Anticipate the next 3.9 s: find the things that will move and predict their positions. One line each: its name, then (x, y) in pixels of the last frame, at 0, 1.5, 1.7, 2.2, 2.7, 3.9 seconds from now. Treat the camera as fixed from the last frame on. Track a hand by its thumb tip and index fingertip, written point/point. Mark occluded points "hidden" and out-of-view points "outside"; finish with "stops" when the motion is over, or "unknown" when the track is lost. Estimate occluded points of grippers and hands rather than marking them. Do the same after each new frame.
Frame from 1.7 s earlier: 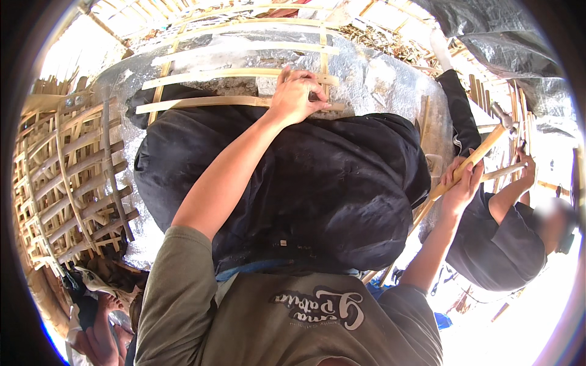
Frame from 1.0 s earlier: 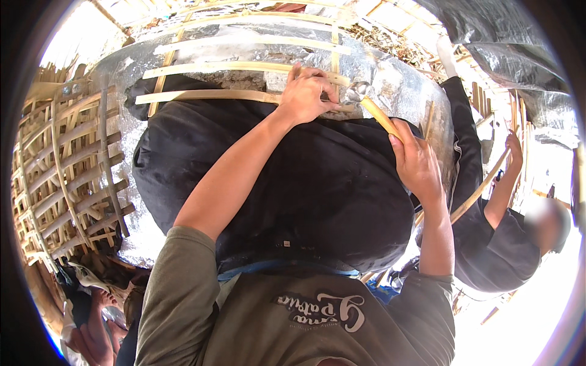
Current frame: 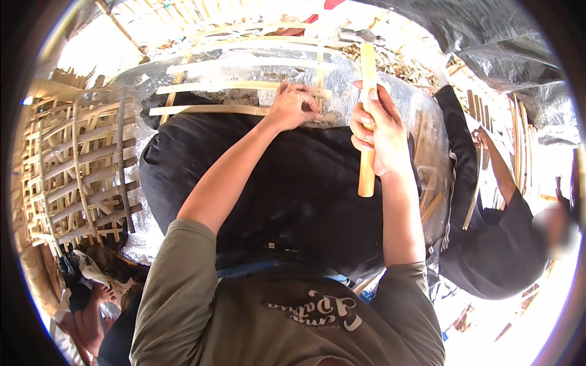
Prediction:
hammer with wooden handle: (369, 91) (363, 123) (364, 122) (364, 123) (361, 122) (357, 125)
right hand: (371, 92)/(356, 87) (365, 128)/(363, 118) stops

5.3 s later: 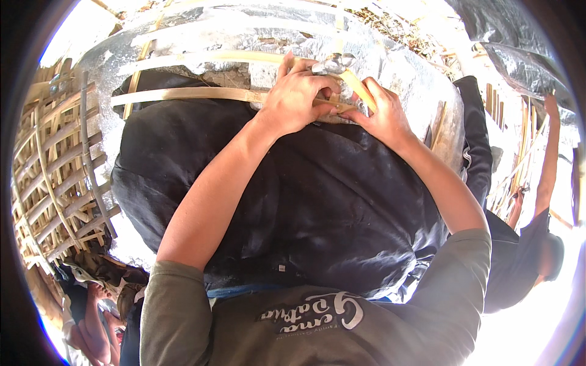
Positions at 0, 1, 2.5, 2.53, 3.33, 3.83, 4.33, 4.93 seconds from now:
loose bamboo slat: (233, 93) (213, 77) (218, 98) (218, 97) (232, 89) (232, 88) (230, 84) (226, 80)
partly built bamboo lattice frame: (244, 27) (242, 27) (241, 32) (242, 32) (241, 31) (241, 29) (234, 25) (230, 16)
left hand: (330, 109)/(335, 92) (296, 34)/(292, 30) (303, 95)/(299, 58) (302, 96)/(299, 57) (288, 51)/(263, 45) (287, 47)/(262, 45) (286, 42)/(261, 36) (288, 39)/(269, 38)
right hand: (345, 113)/(360, 93) (343, 112)/(358, 97) (343, 116)/(357, 99) (343, 116)/(357, 99) (344, 112)/(357, 97) (346, 106)/(360, 91) (346, 97)/(359, 85) (354, 98)/(367, 88)

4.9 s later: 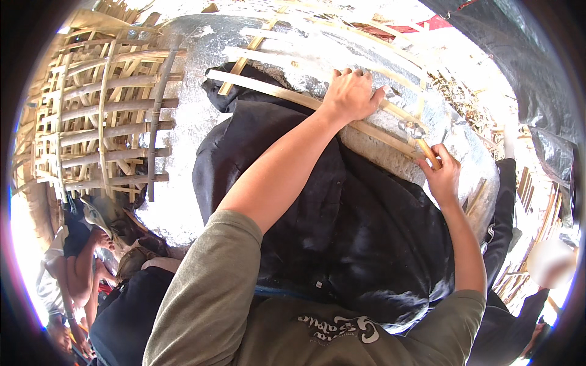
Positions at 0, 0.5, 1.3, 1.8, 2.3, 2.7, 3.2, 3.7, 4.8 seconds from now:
loose bamboo slat: (318, 105) (318, 110) (331, 103) (332, 104) (328, 103) (328, 102) (322, 109) (322, 109) (330, 102)
partly built bamboo lattice frame: (341, 50) (341, 51) (348, 59) (348, 60) (343, 58) stops
left hand: (383, 91)/(366, 83) (381, 101)/(375, 89) (389, 113)/(383, 98) (390, 116)/(383, 96) (389, 111)/(383, 95) (385, 113)/(379, 91) (386, 117)/(379, 91) (383, 113)/(376, 91) (386, 114)/(378, 96)

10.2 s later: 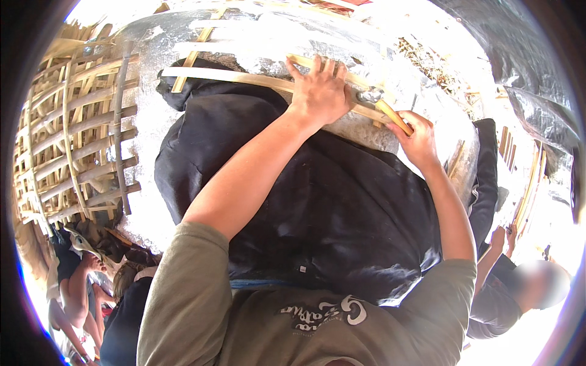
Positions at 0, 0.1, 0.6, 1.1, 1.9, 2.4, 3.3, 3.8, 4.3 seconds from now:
hammer with wooden handle: (394, 116) (393, 117) (394, 117) (392, 117) (393, 117) (393, 116) (417, 131) (417, 132) (430, 133)
right hand: (389, 124)/(397, 116) (389, 124)/(397, 116) (389, 124)/(396, 116) (387, 125)/(395, 117) (387, 125)/(396, 116) (387, 124)/(396, 116) (418, 138)/(420, 126) (417, 141)/(419, 130) (428, 142)/(431, 131)

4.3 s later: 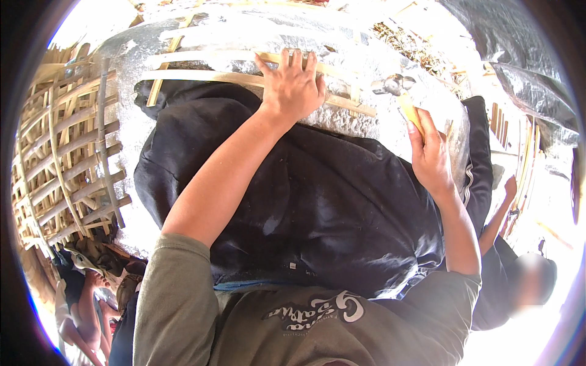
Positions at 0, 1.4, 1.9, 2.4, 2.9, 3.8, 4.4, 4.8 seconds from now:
hammer with wooden handle: (411, 114) (399, 92) (387, 92) (382, 89) stops
left hand: (318, 77)/(308, 53) (320, 76)/(312, 53) (320, 76)/(311, 53) (323, 79)/(313, 54) (321, 71)/(307, 52) (345, 77)/(329, 59) (348, 78)/(330, 61) (349, 77)/(332, 56)
right hand: (410, 124)/(412, 112) (368, 106)/(390, 78) (361, 112)/(385, 94) stops

